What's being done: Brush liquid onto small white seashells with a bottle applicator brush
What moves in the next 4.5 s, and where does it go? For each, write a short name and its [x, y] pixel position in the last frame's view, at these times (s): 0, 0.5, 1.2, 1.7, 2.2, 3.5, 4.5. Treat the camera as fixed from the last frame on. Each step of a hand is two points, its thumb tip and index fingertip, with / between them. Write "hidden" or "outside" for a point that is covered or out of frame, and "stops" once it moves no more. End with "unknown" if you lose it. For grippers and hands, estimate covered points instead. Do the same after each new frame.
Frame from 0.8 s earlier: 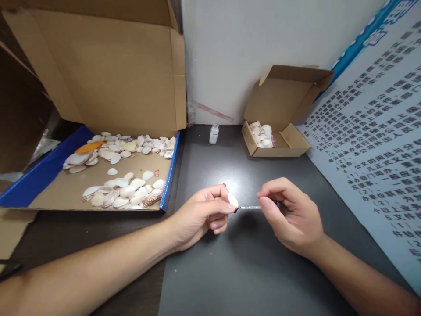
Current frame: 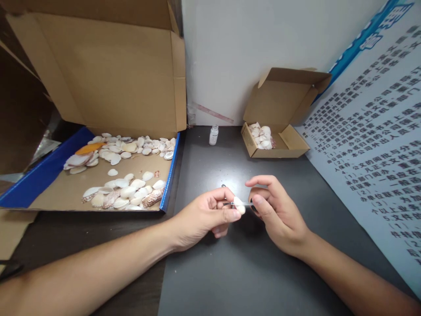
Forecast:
applicator brush with black cap: [247, 205] [255, 198] [254, 203] [258, 204] [258, 205] [262, 205] [259, 198]
white seashell: [239, 205] [232, 203] [229, 203] [231, 205] [231, 205] stops
left hand: [248, 214]/[235, 212] [234, 209]/[227, 203] [228, 210]/[223, 206] [229, 212]/[225, 210] [230, 213]/[227, 210] [232, 210]/[228, 208] [233, 210]/[230, 209]
right hand: [252, 196]/[246, 188] [265, 189]/[257, 182] [257, 198]/[259, 190] [260, 202]/[264, 193] [262, 202]/[264, 195] [263, 201]/[265, 199] [257, 201]/[268, 197]

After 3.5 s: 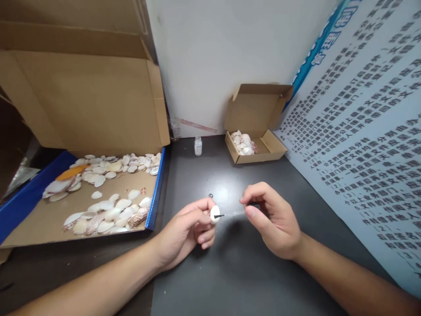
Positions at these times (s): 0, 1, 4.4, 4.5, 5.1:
applicator brush with black cap: [239, 212] [237, 205] [234, 205] [237, 202] [234, 190]
white seashell: [215, 213] [215, 213] hidden hidden [140, 195]
small white seashell: [97, 195] [97, 195] hidden [154, 202] [220, 223]
right hand: [241, 208]/[241, 206] [236, 208]/[244, 203] [239, 203]/[240, 200] [242, 201]/[244, 198] [236, 191]/[239, 188]

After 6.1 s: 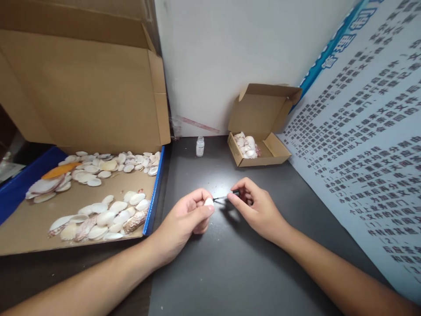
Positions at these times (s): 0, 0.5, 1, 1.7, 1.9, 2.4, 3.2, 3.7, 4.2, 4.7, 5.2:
applicator brush with black cap: [227, 196] [229, 194] [227, 198] [239, 200] [238, 203] [240, 204] [243, 205] [241, 206] [241, 215] [241, 217] [242, 208]
small white seashell: [209, 203] [205, 197] [207, 195] [215, 206] [215, 206] [217, 208] [220, 212] stops
left hand: [217, 203]/[208, 209] [215, 198]/[204, 200] [216, 195]/[204, 201] [223, 210]/[213, 211] [223, 210]/[214, 210] [223, 209]/[214, 213] [230, 219]/[215, 219] stops
right hand: [228, 195]/[233, 196] [232, 193]/[236, 194] [227, 197]/[232, 199] [243, 197]/[245, 196] [239, 203]/[243, 200] [242, 204]/[246, 200] [244, 205]/[249, 204] [241, 208]/[249, 207] [241, 213]/[249, 210] [241, 217]/[249, 215] [243, 208]/[250, 207]

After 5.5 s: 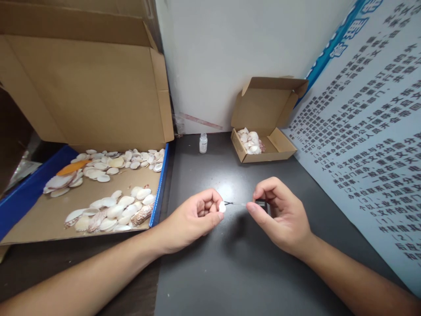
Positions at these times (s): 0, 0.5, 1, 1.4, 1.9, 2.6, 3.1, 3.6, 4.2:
applicator brush with black cap: [245, 204] [244, 207] [243, 214] [244, 213] [245, 213] [244, 213] [248, 208] [246, 211] [235, 195]
small white seashell: [222, 207] [222, 207] [223, 209] [223, 211] [225, 217] [226, 218] [224, 211] [225, 211] [207, 190]
left hand: [232, 212]/[220, 212] [232, 213]/[219, 213] [232, 216]/[220, 215] [231, 218]/[219, 217] [230, 227]/[221, 224] [229, 227]/[222, 225] [231, 217]/[224, 218] [230, 217]/[224, 218] [213, 193]/[207, 195]
right hand: [246, 204]/[256, 203] [245, 204]/[256, 205] [243, 213]/[254, 212] [243, 212]/[255, 212] [247, 207]/[258, 212] [246, 207]/[256, 213] [249, 202]/[260, 209] [247, 205]/[256, 208] [239, 193]/[244, 190]

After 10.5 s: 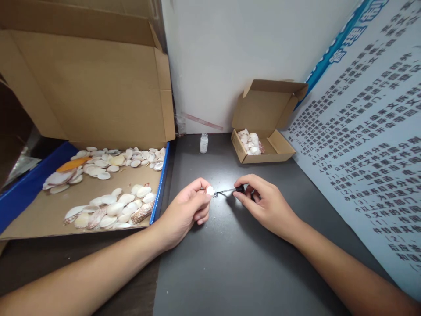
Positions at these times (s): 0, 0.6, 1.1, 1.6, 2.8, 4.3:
applicator brush with black cap: [230, 190] [230, 190] [229, 191] [232, 185] [241, 194] [242, 193]
small white seashell: [210, 190] [210, 191] [210, 191] [206, 187] [216, 193] [219, 196]
left hand: [214, 196]/[208, 196] [214, 196]/[207, 196] [214, 195]/[208, 195] [213, 189]/[205, 193] [222, 197]/[213, 200] [224, 200]/[217, 203]
right hand: [236, 194]/[235, 191] [237, 193]/[235, 190] [235, 196]/[233, 192] [237, 189]/[238, 186] [246, 192]/[246, 188] [246, 194]/[249, 191]

